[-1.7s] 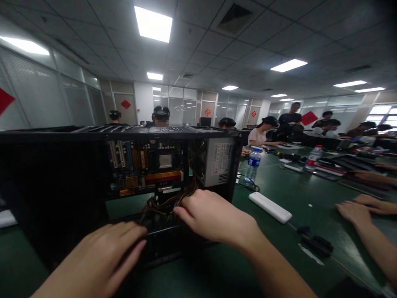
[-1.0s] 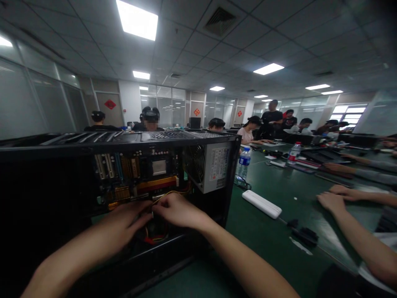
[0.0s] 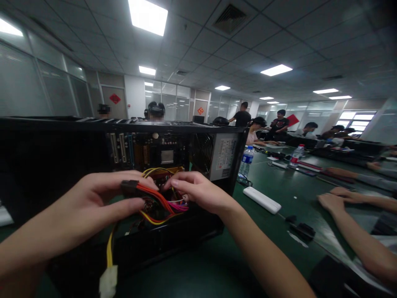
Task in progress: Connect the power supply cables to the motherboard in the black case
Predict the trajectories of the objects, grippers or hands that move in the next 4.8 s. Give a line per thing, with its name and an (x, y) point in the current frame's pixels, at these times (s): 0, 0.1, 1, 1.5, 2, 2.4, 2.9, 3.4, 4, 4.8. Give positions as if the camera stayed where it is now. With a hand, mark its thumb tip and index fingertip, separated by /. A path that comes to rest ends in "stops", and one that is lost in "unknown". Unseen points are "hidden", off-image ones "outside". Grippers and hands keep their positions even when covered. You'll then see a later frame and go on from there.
multicolored power supply cable bundle: (158, 197) (158, 195) (172, 195) (171, 202) (167, 195) (175, 204) (171, 199) (174, 196) (164, 187) (172, 189)
left hand: (146, 203)/(151, 190) (147, 193)/(152, 185) unknown
right hand: (168, 183)/(164, 191) (166, 185)/(160, 195) (169, 187)/(178, 208) (169, 187)/(165, 203) (171, 180)/(171, 196) (161, 189)/(166, 202) (168, 190)/(174, 203) (172, 183)/(167, 189) (154, 178)/(155, 183) (170, 174)/(164, 180)

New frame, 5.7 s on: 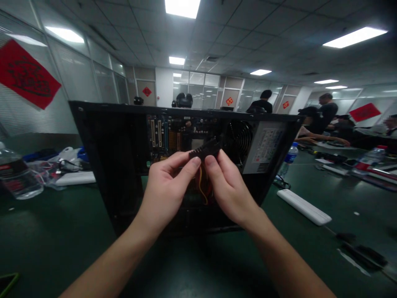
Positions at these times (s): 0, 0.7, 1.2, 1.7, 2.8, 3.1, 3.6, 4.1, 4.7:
multicolored power supply cable bundle: (203, 171) (202, 177) (196, 189) (199, 188) (196, 185) stops
left hand: (204, 160)/(205, 156) (204, 169)/(210, 154) (189, 181)/(188, 189) (196, 185)/(194, 194) (191, 178)/(189, 182) (190, 178)/(189, 182) (191, 176)/(188, 178) (194, 176)/(191, 185) (193, 176)/(192, 183)
right hand: (205, 159)/(197, 158) (199, 160)/(200, 152) (198, 174)/(199, 176) stops

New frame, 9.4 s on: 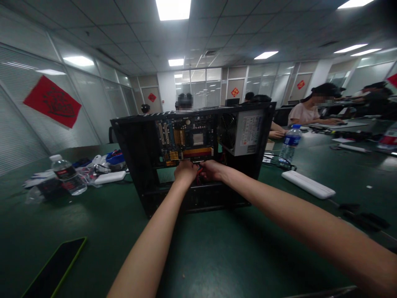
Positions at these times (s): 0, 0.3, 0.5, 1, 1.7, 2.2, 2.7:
left hand: (195, 165)/(193, 168) (195, 165)/(195, 169) (195, 165)/(195, 169) (196, 163)/(193, 167) (195, 163)/(192, 166) (193, 162)/(192, 166) (188, 184)/(188, 183)

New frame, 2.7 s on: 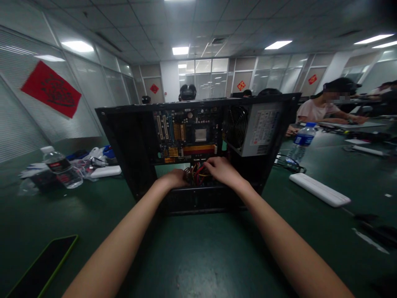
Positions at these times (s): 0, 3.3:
multicolored power supply cable bundle: (197, 172) (142, 184)

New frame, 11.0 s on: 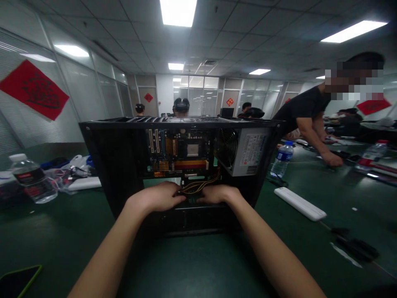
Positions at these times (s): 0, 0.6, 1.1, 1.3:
multicolored power supply cable bundle: (195, 188) (194, 191) (201, 198) (201, 192)
left hand: (186, 196)/(186, 193) (180, 200)/(189, 181) (189, 218)/(199, 187) (189, 203)/(197, 194)
right hand: (198, 203)/(203, 203) (186, 180)/(187, 188) (195, 176)/(208, 193) (197, 173)/(207, 192)

